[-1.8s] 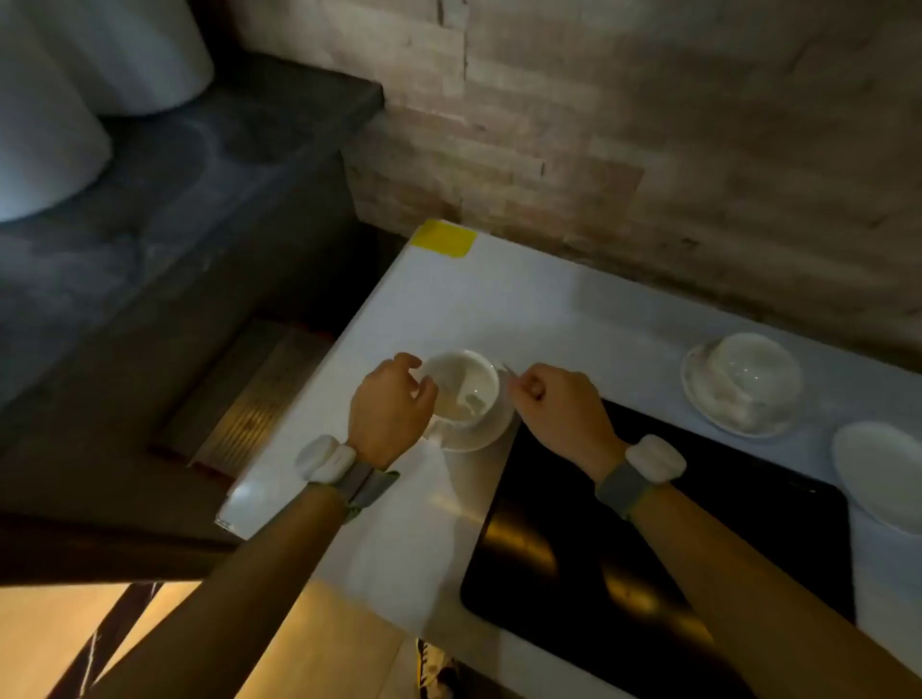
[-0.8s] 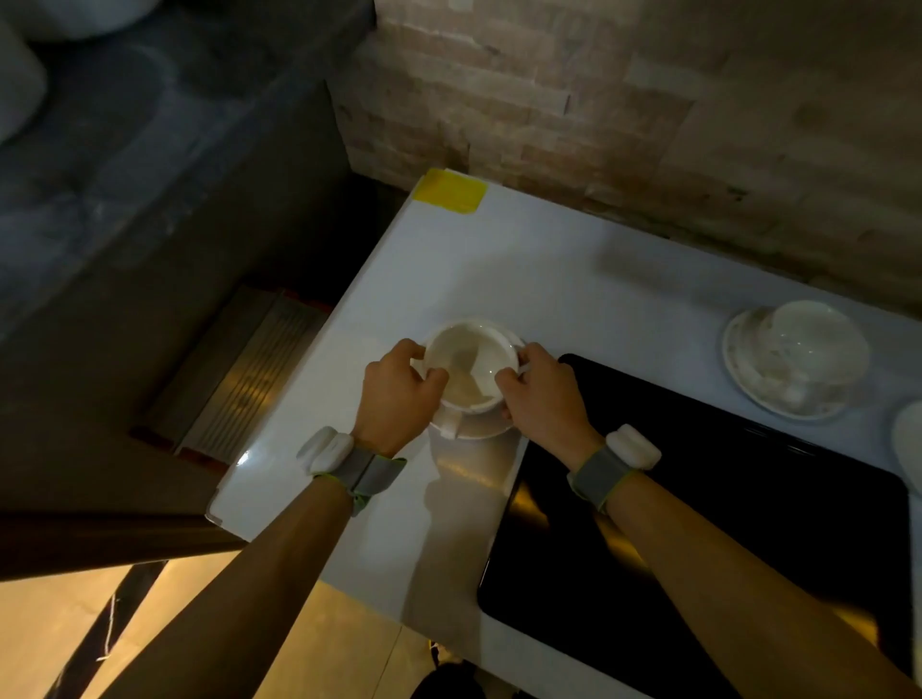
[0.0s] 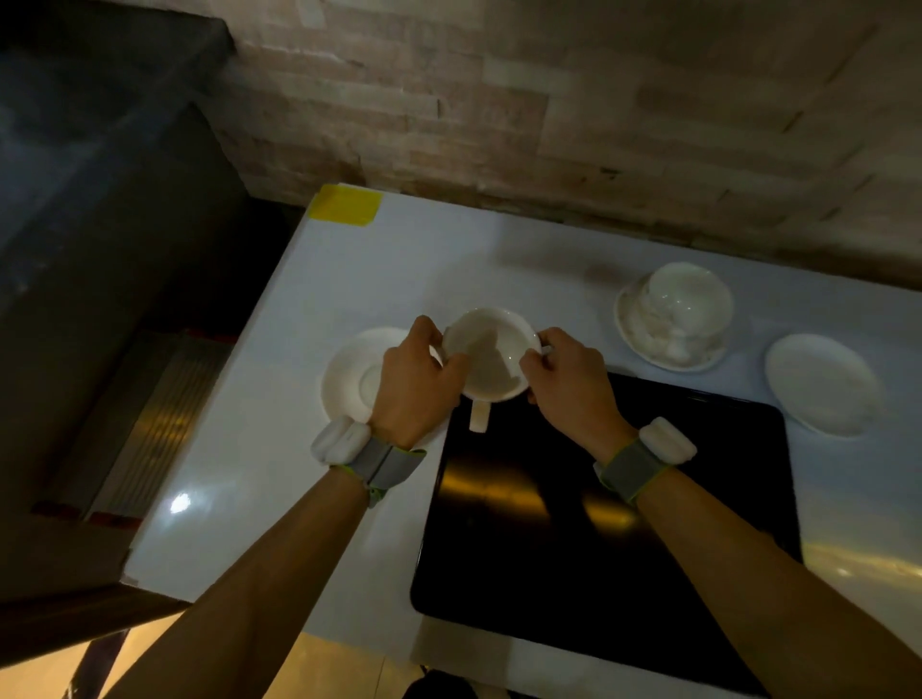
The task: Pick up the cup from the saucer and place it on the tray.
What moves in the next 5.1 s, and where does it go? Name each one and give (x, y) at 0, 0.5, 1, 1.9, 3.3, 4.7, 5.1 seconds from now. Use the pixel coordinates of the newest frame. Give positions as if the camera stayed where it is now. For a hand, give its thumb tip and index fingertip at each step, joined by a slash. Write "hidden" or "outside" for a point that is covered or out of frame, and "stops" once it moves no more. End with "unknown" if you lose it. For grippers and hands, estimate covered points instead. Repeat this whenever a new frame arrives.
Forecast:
wide white cup: (490, 355) (495, 373) (495, 372) (492, 381) stops
white cup: (686, 304) (686, 304) (686, 304) (686, 304) (626, 328) (582, 390) (584, 390)
left hand: (456, 352)/(442, 347) (464, 371)/(452, 368) (464, 373)/(453, 363) (646, 269)/(645, 279) (591, 332)/(598, 302) (544, 385)/(555, 353) (551, 378)/(561, 362)
right hand: (526, 347)/(528, 355) (530, 368)/(524, 363) (529, 367)/(525, 357) (727, 336)/(715, 344) (620, 388)/(603, 396) (570, 444)/(555, 455) (575, 448)/(566, 453)

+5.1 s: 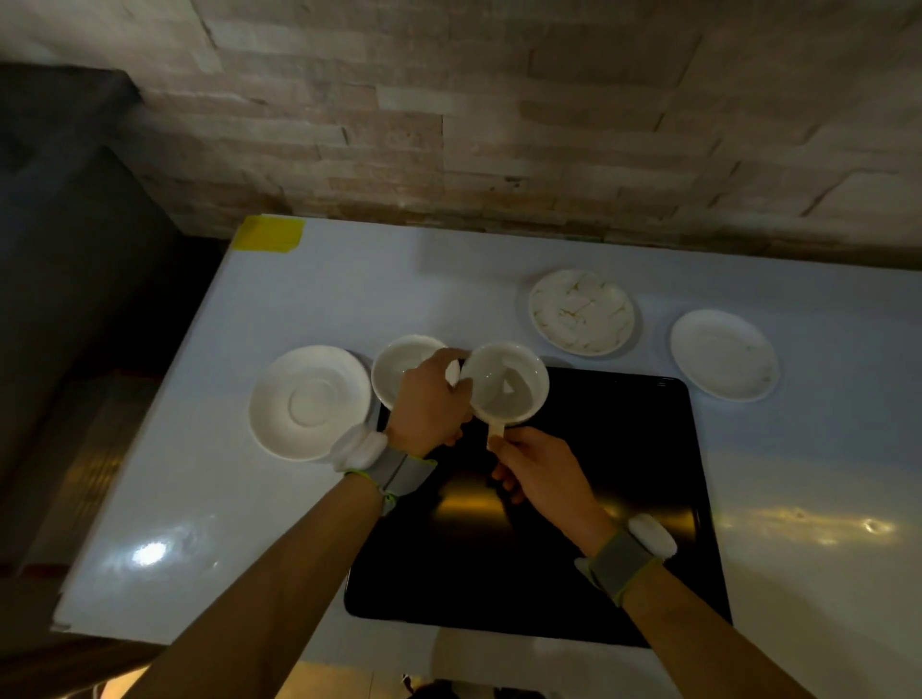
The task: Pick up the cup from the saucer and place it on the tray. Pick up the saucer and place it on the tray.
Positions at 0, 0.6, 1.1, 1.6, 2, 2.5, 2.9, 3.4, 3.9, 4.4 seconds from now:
white saucer with center ring: (310, 402) (310, 402) (317, 402) (312, 402) (297, 379) (417, 359) (550, 370) (644, 415) (636, 431) (632, 431)
left hand: (465, 375)/(475, 359) (251, 403)/(237, 382) (246, 427)/(224, 402) (258, 433)/(250, 401) (234, 412)/(228, 374) (344, 374)/(346, 329) (484, 366)/(492, 322) (587, 398)/(602, 367) (593, 413)/(603, 384) (589, 412)/(594, 382)
right hand: (492, 437)/(487, 444) (353, 331)/(365, 330) (317, 374)/(333, 338) (327, 373)/(329, 347) (314, 338)/(312, 319) (449, 313)/(443, 291) (594, 335)/(590, 306) (694, 393)/(692, 363) (684, 411)/(692, 379) (679, 413)/(702, 380)

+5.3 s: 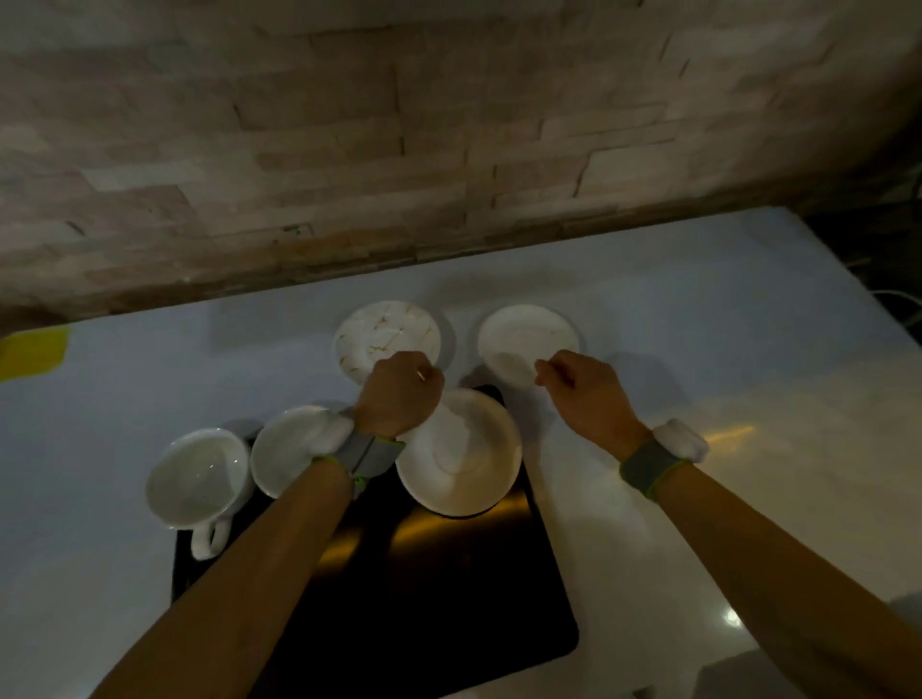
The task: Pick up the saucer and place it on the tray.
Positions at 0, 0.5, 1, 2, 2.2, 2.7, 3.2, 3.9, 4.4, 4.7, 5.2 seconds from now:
plain white saucer: (527, 344) (527, 344) (522, 349) (458, 432) (457, 446) (458, 450) (457, 450) (460, 462) stops
left hand: (437, 368)/(436, 383) (493, 342)/(468, 330) (481, 351)/(478, 335) (406, 448)/(407, 420) (406, 459)/(409, 431) (411, 466)/(396, 430) (414, 465)/(397, 440) (386, 405)/(385, 408) (332, 343)/(317, 330) (340, 353)/(336, 339) (340, 346)/(344, 338)
right hand: (541, 363)/(546, 385) (561, 341)/(579, 331) (559, 354)/(566, 332) (496, 435)/(501, 400) (495, 445)/(497, 405) (495, 451)/(500, 406) (493, 454)/(503, 404) (480, 379)/(497, 356) (424, 328)/(446, 312) (424, 336)/(433, 322) (435, 334)/(442, 327)

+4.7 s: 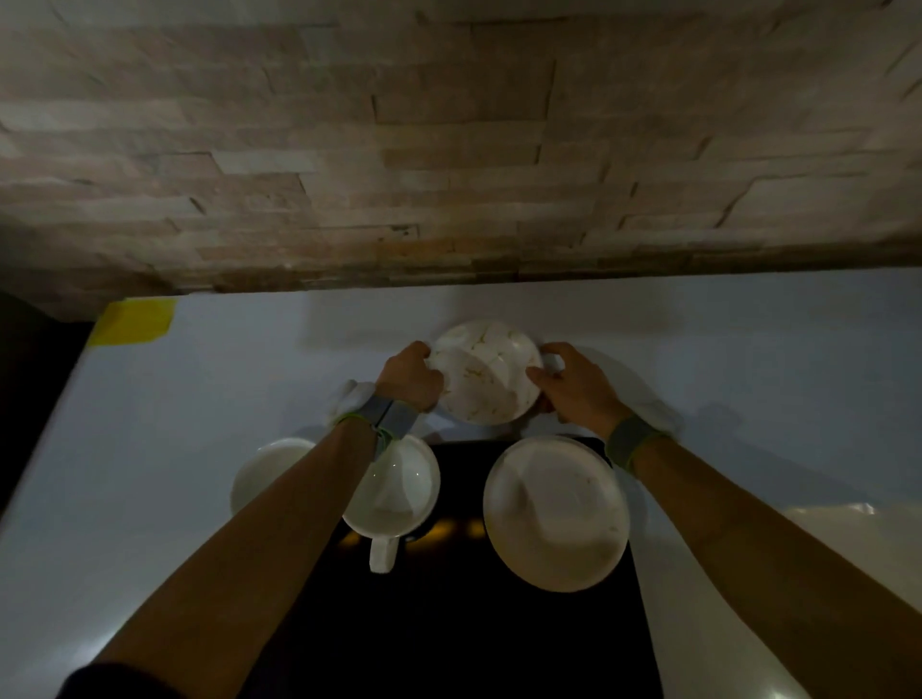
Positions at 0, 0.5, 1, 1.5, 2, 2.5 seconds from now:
gold-veined white saucer: (484, 372) (495, 370) (544, 419) (564, 505) (561, 517) (562, 526)
left hand: (436, 372)/(432, 353) (440, 367)/(443, 356) (471, 412)/(477, 412) (500, 491)/(499, 462) (495, 504)/(484, 456) (500, 504)/(493, 494)
right hand: (529, 368)/(538, 351) (544, 368)/(550, 360) (604, 412)/(601, 401) (628, 499)/(625, 460) (619, 514)/(619, 471) (625, 505)/(622, 472)

